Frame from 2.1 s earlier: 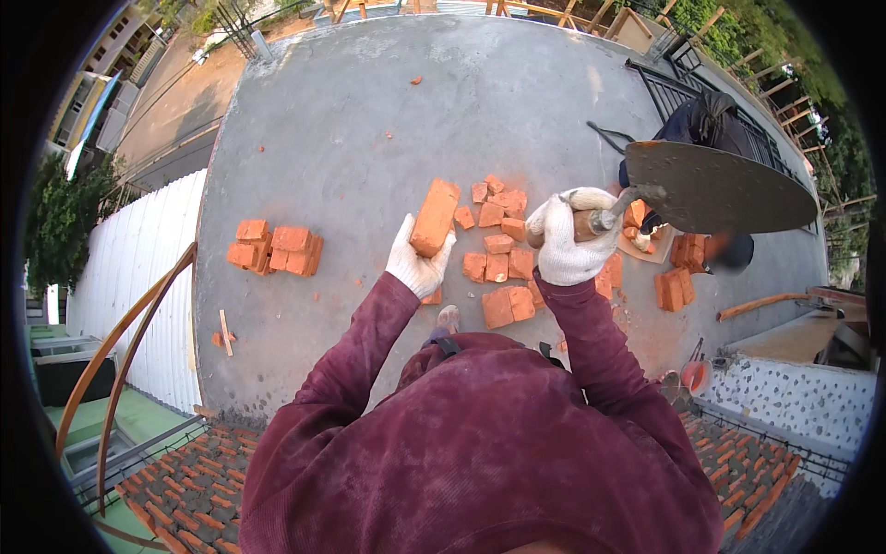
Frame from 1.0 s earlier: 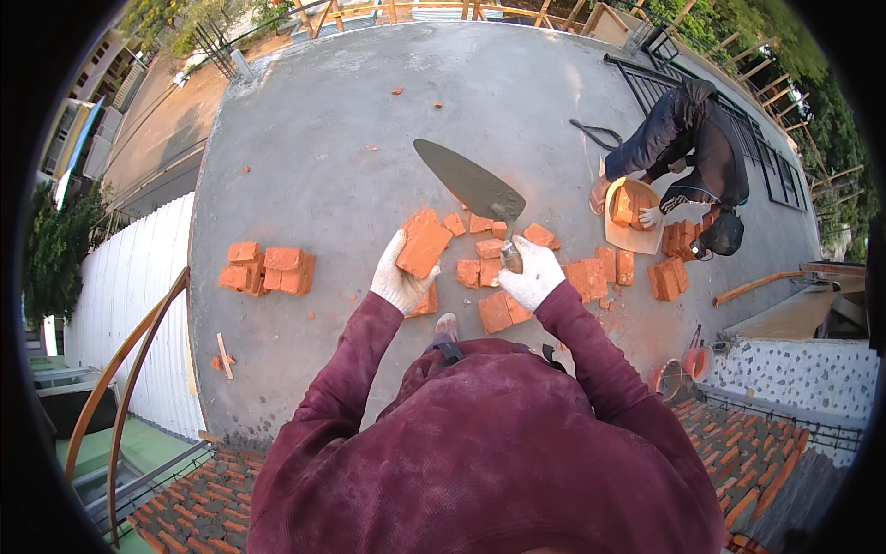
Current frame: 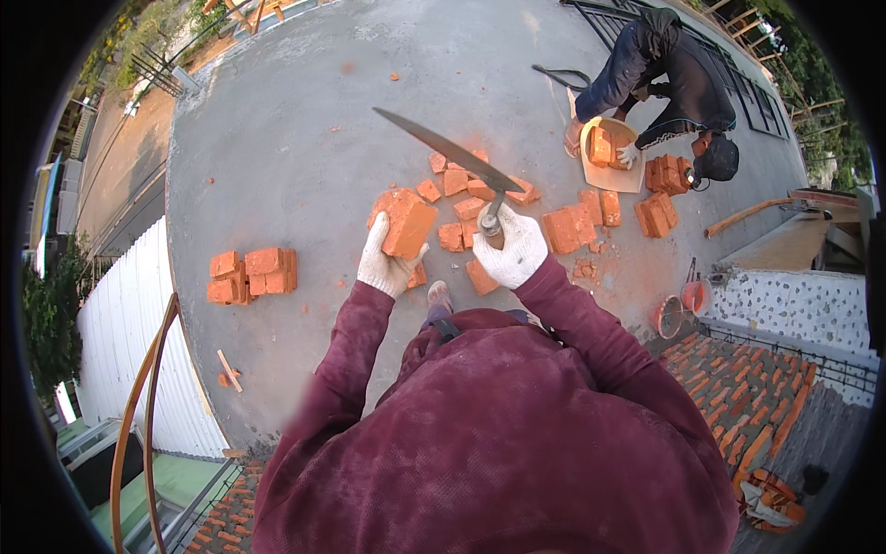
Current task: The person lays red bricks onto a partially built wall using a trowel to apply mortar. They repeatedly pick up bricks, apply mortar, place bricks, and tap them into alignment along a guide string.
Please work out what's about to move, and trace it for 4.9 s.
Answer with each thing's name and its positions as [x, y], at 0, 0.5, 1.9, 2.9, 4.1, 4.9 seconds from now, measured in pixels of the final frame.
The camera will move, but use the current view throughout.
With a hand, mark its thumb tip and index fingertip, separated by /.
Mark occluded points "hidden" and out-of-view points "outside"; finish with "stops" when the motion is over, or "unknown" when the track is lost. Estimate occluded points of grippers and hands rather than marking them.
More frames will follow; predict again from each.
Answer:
steel trowel with wooden handle: [471, 163] [644, 250] [723, 512] [758, 491] [773, 483] [775, 474]
red half brick: [408, 226] [545, 246] [766, 451] [761, 462] stops
left hand: [382, 217]/[395, 209] [544, 246]/[535, 218] [778, 442]/[769, 443] [769, 455]/[768, 447] [751, 464]/[770, 451] [751, 463]/[769, 450]
right hand: [480, 247]/[484, 223] [584, 283]/[586, 280] [727, 490]/[720, 492] [755, 479]/[752, 477] [781, 484]/[778, 482] [785, 473]/[781, 471]

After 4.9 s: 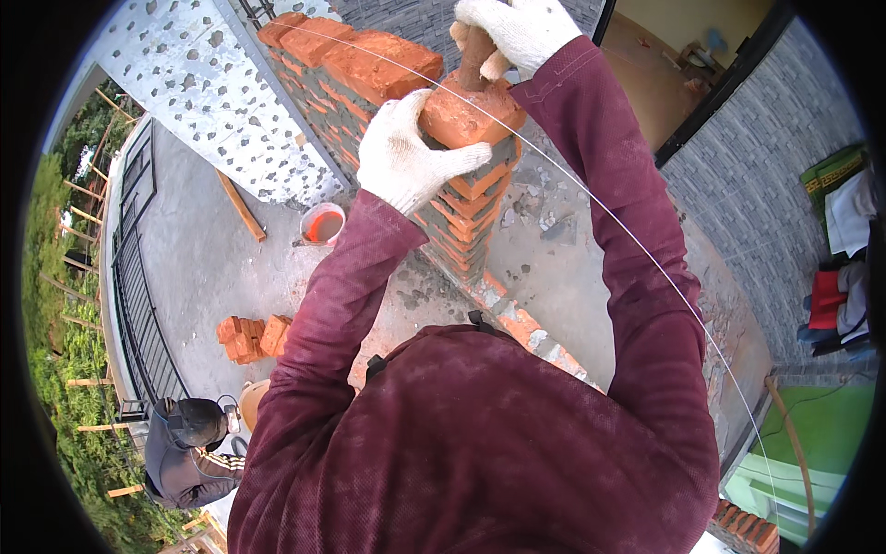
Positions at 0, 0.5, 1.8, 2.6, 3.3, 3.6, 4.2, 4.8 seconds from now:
steel trowel with wooden handle: [478, 44] [458, 23] [468, 51] [611, 288] [634, 62] outside [500, 30] [491, 30]
left hand: [485, 158]/[426, 95] [486, 159]/[427, 95] [488, 163]/[435, 99] [438, 143]/[459, 105] [441, 135]/[458, 108] [447, 141]/[460, 108] [448, 144]/[455, 113] [450, 147]/[457, 115]
right hand: [454, 4]/[456, 22] outside/[450, 3] [450, 14]/[451, 36] [623, 270]/[610, 272] outside/[650, 35] outside outside outside/[503, 0]

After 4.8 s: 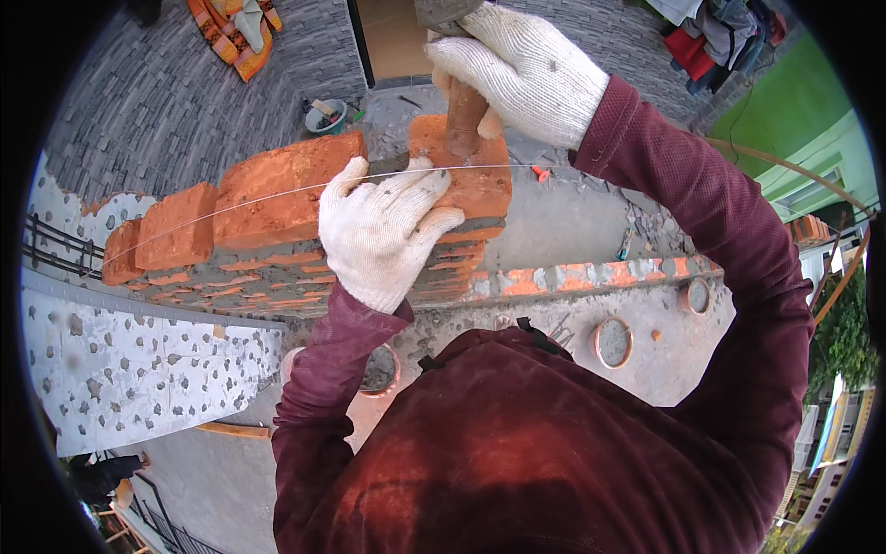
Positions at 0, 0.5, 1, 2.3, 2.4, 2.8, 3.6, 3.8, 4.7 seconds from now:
steel trowel with wooden handle: [461, 69] [460, 48] [423, 63] [518, 278] [513, 257] [478, 271] [571, 342] [578, 356] [412, 361]
left hand: [456, 213]/[439, 179] [452, 217]/[433, 180] [453, 218]/[436, 179] [448, 276]/[441, 181] [453, 271]/[444, 174] [448, 225]/[441, 171] [477, 408]/[463, 384] [450, 454]/[438, 447] [432, 459]/[441, 459]
right hand: [441, 27]/[439, 27] [428, 17]/[420, 23] [400, 3]/[410, 24] [557, 286]/[540, 308] [536, 269]/[518, 293] [510, 327]/[505, 320] [580, 362]/[577, 357] [594, 375]/[589, 357] [406, 369]/[409, 356]

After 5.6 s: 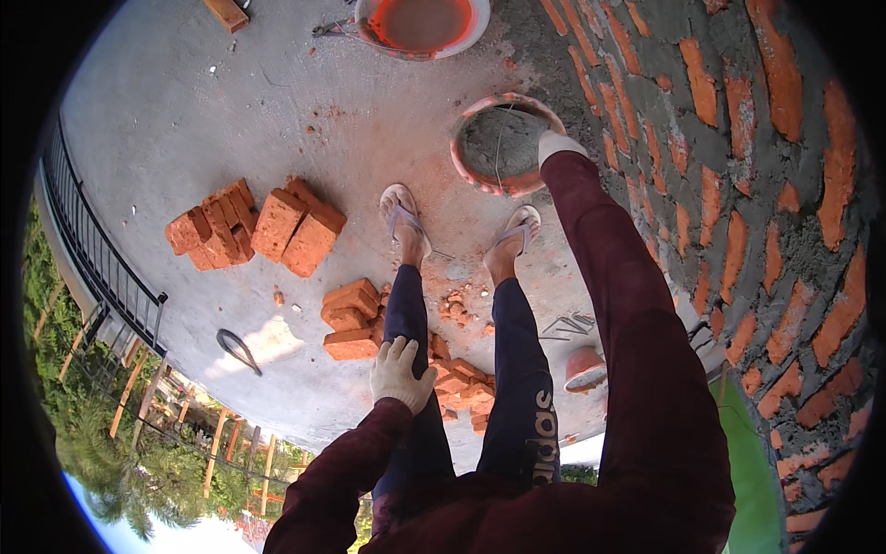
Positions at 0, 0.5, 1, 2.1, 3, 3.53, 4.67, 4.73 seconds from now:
steel trowel with wooden handle: [558, 201] [521, 162] [487, 162] [697, 522] hidden outside hidden hidden
left hand: [432, 372]/[413, 343] [429, 371]/[411, 344] [426, 372]/[410, 345] [415, 332]/[401, 290] [451, 329]/[419, 291] [451, 259]/[440, 233] [415, 236]/[411, 206] [416, 238]/[414, 208]
right hand: [547, 157]/[550, 150] [517, 197]/[523, 190] [480, 200]/[483, 201] outside/[667, 538] unknown

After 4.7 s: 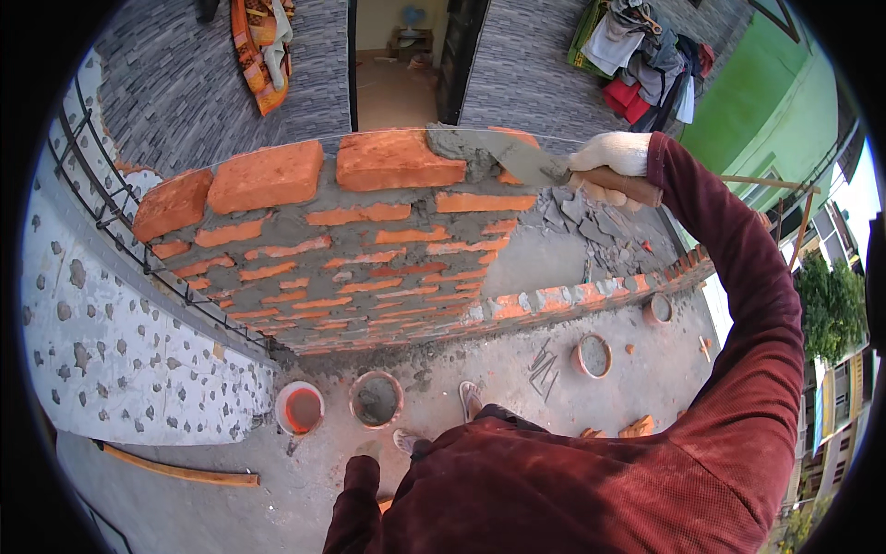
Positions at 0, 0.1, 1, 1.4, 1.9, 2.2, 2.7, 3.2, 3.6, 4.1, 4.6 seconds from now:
steel trowel with wooden handle: [537, 165] [541, 169] [395, 368] [377, 393] [379, 402] [375, 377] [411, 396] [414, 414] [406, 424] [399, 369] [383, 79]
orange mortar bucket: [375, 399] [375, 399] [375, 399] [375, 399] [375, 399] [373, 399] [395, 398] [396, 407] [382, 427] [365, 415] [338, 394]
left hand: [380, 451]/[374, 447] [381, 451]/[375, 446] [478, 471]/[451, 477] [464, 479]/[449, 481] [418, 461]/[406, 470] [352, 406]/[346, 412] [391, 409]/[386, 414] [401, 415]/[399, 415] [379, 451]/[376, 452] [346, 434]/[340, 432] [325, 416]/[317, 413]
right hand: [566, 159]/[582, 185] [578, 166]/[590, 192] [436, 377]/[433, 371] [386, 381]/[383, 377] [397, 395]/[391, 390] [395, 372]/[391, 367] [431, 392]/[428, 390] [434, 425]/[432, 417] [438, 428]/[439, 420] [472, 379]/[456, 372] [474, 101]/[458, 95]

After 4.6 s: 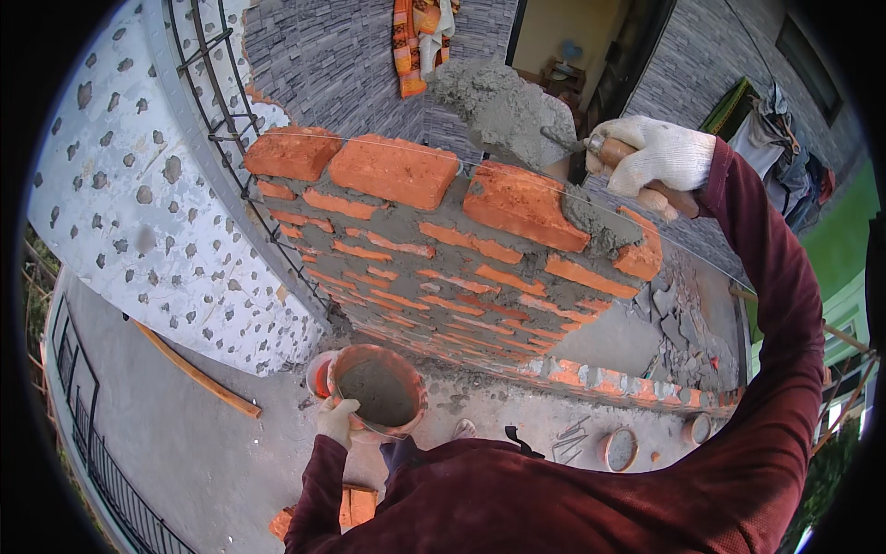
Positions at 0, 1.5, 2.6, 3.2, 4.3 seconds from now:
steel trowel with wooden handle: [540, 132] [520, 222] [559, 348] [452, 370] [390, 365]
orange mortar bucket: [377, 391] [368, 375] [344, 381] [425, 384] [360, 356]
left hand: [354, 402]/[348, 396] [350, 378]/[357, 370] [320, 384]/[320, 380] [384, 371]/[374, 370] [320, 357]/[312, 355]
right hand: [618, 190]/[605, 176] [549, 230]/[555, 256] [549, 366]/[556, 346] [494, 395]/[489, 384] [430, 395]/[436, 390]

